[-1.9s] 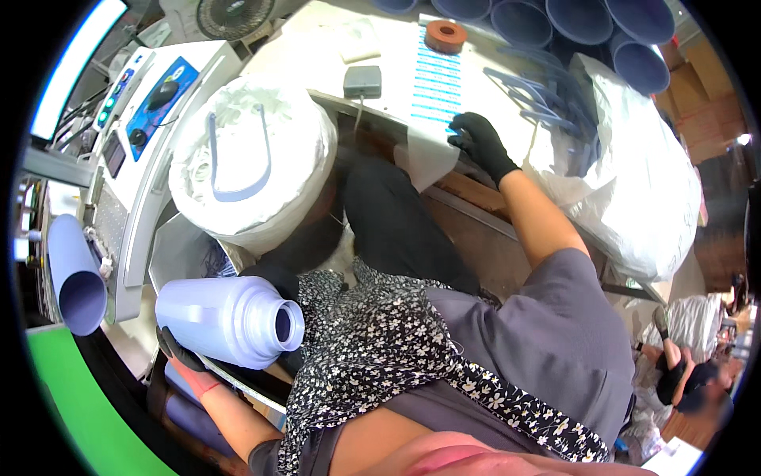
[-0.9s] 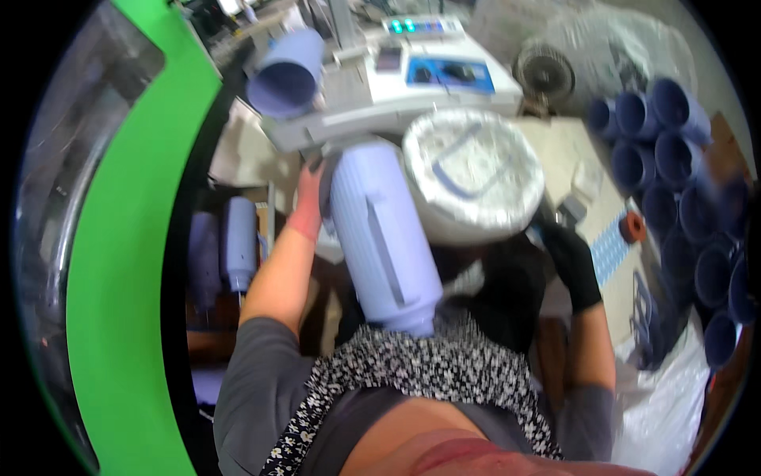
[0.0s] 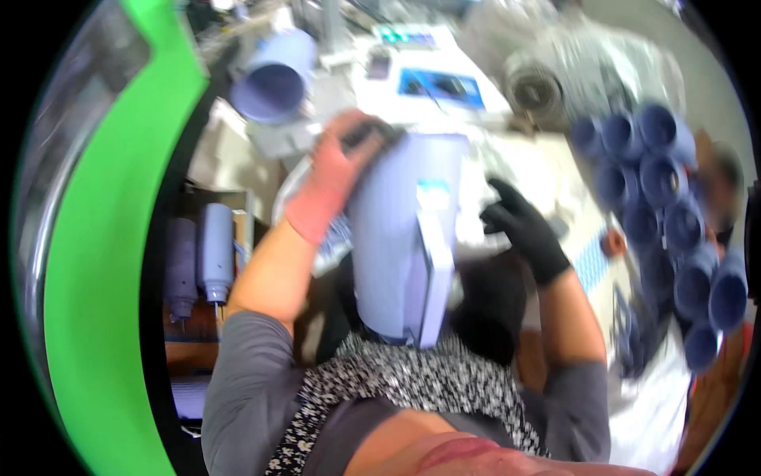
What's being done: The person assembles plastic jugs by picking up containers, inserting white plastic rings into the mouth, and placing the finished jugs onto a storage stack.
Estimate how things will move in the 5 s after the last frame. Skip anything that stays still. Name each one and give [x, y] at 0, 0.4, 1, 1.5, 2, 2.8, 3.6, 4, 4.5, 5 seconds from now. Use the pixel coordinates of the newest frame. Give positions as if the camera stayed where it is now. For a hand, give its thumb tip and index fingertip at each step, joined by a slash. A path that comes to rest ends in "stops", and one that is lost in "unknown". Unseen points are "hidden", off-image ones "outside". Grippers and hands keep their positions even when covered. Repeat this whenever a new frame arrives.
lavender plastic jug: [404, 238] [378, 210] [455, 97] [282, 71] stops
lavender plastic jug: [275, 77] [275, 77] [280, 77] [171, 169] [203, 203] [417, 272] [440, 245] [422, 258] [406, 283] [405, 303]
lavender U-shaped handle: [424, 198] [424, 198] [424, 198] [424, 198] [424, 198] [424, 198] [424, 198] [423, 196] [479, 246] [421, 208]
left hand: [386, 144]/[380, 131] [450, 294]/[448, 265] [238, 93]/[238, 98] [180, 236]/[185, 216] [226, 287]/[224, 272] [395, 277]/[405, 188] [398, 259]/[374, 175] [380, 300]/[387, 228] [368, 320]/[352, 255] [378, 321]/[372, 302]
right hand: [490, 209]/[488, 184] [477, 245]/[461, 232] [485, 184]/[483, 162] [327, 71]/[330, 55] [303, 93]/[322, 69] [435, 225]/[439, 208] [527, 198]/[529, 189] [470, 201]/[471, 206] [498, 204]/[490, 182] [447, 228]/[432, 231]

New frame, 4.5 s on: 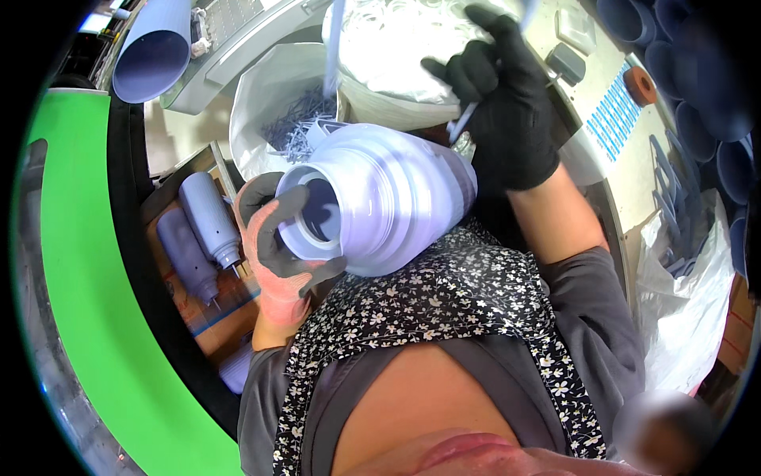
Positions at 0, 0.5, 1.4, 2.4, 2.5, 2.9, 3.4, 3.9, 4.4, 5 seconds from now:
lavender plastic jug: [375, 196] [387, 219] [471, 212] [478, 203] [495, 208] [383, 92] [530, 47] hidden hidden hidden
lavender U-shaped handle: [466, 113] [376, 83] [432, 98] [511, 68] [528, 43] outside hidden hidden hidden hidden
left hand: [346, 258]/[288, 193] [349, 268]/[336, 240] [404, 153]/[418, 126] [441, 159]/[437, 109] [438, 156]/[439, 107] [263, 68]/[249, 34] [409, 114]/[424, 59] [348, 138]/[355, 101] [296, 208]/[286, 195] [250, 291]/[250, 288]
right hand: [477, 45]/[454, 17] [415, 97]/[398, 106] [519, 139]/[489, 129] [495, 222]/[499, 189] [515, 196]/[517, 163] [552, 115]/[562, 82] [531, 137]/[530, 114] unknown

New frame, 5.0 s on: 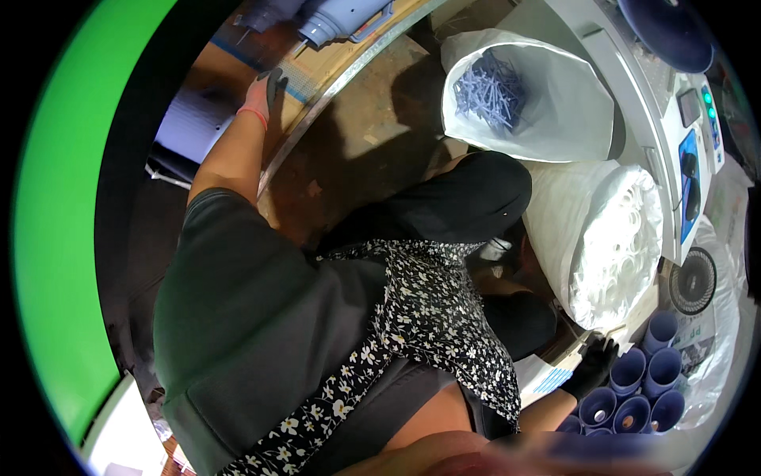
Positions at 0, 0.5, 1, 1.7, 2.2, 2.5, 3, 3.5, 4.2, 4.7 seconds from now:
lavender plastic jug: [345, 17] outside [548, 83] [692, 390] [658, 372] [654, 366] [659, 352] [648, 346] [647, 331] [642, 338]
lavender plastic sprue: [300, 50] hidden hidden [672, 19] [611, 234] [601, 249] hidden hidden hidden hidden
left hand: [281, 70]/[285, 67] [340, 12]/[345, 11] [381, 60]/[380, 24] [647, 135]/[666, 32] [581, 253]/[641, 204] [568, 243]/[632, 213] [563, 230]/[623, 183] [562, 280]/[629, 264] [543, 273]/[637, 289] [543, 287]/[595, 270]
right hand: [609, 355]/[615, 347] [607, 363]/[611, 350] [592, 289]/[624, 265] [573, 287]/[619, 294] [563, 234]/[583, 217] [559, 245]/[578, 231] [603, 259]/[607, 253] [604, 279]/[614, 257] [563, 290]/[580, 276] [550, 311]/[565, 294]

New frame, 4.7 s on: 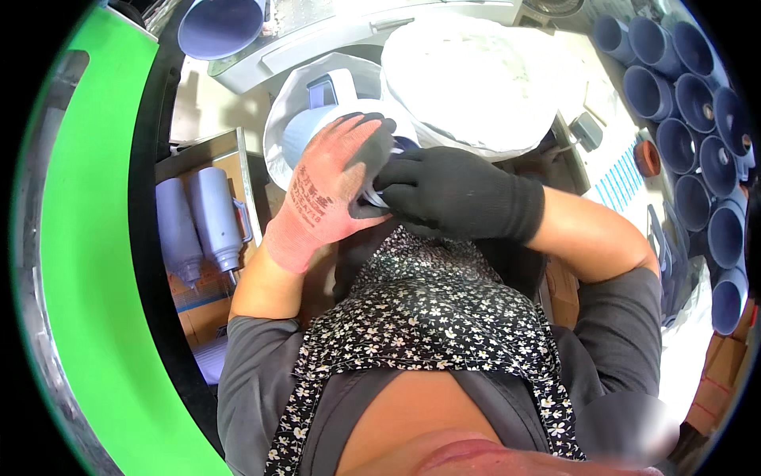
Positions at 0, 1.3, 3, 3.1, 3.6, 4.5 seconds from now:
lavender plastic jug: [222, 26] [222, 26] [222, 26] [222, 26] [222, 26] [200, 34]
lavender plastic jug: [345, 145] [376, 167] [401, 153] [411, 146] [452, 203] outside
left hand: [387, 209]/[374, 153] [345, 140]/[335, 94] [338, 53]/[335, 37] [327, 55]/[327, 36] [412, 267]/[431, 256] [170, 66]/[180, 66]
right hand: [405, 213]/[383, 195] [370, 196]/[367, 188] [469, 117]/[468, 92] [480, 121]/[476, 98] [462, 216]/[448, 200] [464, 47]/[461, 31]

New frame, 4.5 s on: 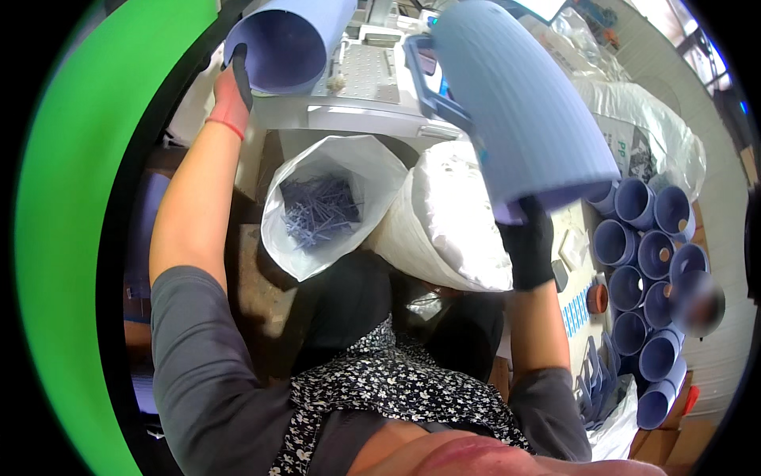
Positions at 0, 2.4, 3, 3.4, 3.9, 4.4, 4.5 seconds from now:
lavender plastic jug: [289, 42] [453, 329] [433, 323] [414, 319] [379, 334] [397, 347] [402, 347]
lavender plastic jug: [523, 107] [334, 47] stops
lavender U-shaped handle: hidden [598, 385] [617, 381] [619, 303] [489, 251] [449, 233] [465, 232]
left hand: [241, 51]/[243, 57] [417, 348]/[421, 286] [395, 326]/[393, 270] [363, 322]/[352, 267] [369, 343]/[314, 280] [402, 382]/[407, 327] [408, 396]/[424, 346]
right hand: [508, 203]/[508, 185] [568, 259]/[566, 255] [612, 348]/[610, 348] [593, 307]/[593, 303] [488, 279]/[474, 261] [457, 307]/[455, 287] [460, 309]/[464, 288]

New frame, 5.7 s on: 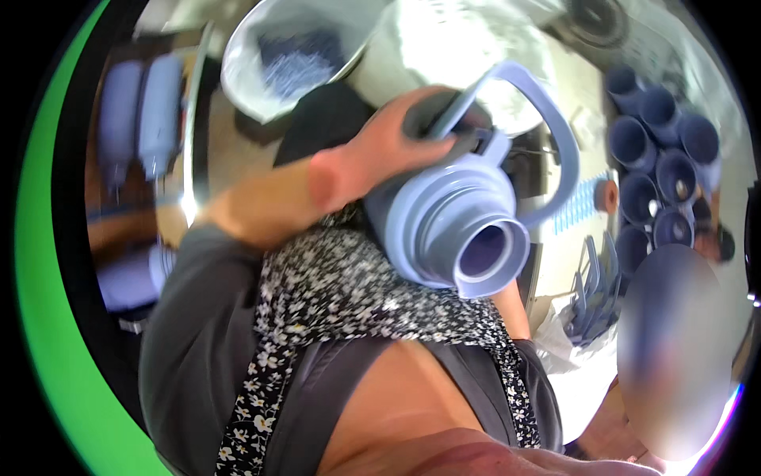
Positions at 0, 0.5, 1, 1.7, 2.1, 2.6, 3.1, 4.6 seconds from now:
lavender plastic jug: [452, 220] [401, 88] [692, 222] hidden hidden hidden hidden hidden
lavender plastic jug: [160, 115] [160, 115] [160, 115] [160, 115] [160, 115] [131, 108] hidden [392, 22]
lavender U-shaped handle: [553, 119] outside hidden hidden hidden hidden hidden hidden
left hand: [437, 138]/[449, 104] [346, 56]/[353, 6] [392, 136]/[423, 106] [236, 133]/[226, 119] [167, 202]/[174, 201] [161, 134]/[163, 137] [123, 191]/[129, 175] [337, 81]/outside
right hand: [498, 161]/[494, 150] [489, 171]/[496, 158] [649, 218]/[652, 212] [535, 114]/[530, 100] [458, 113]/[456, 101] [468, 98]/[467, 86] [435, 109]/[437, 77] [354, 95]/[341, 64]

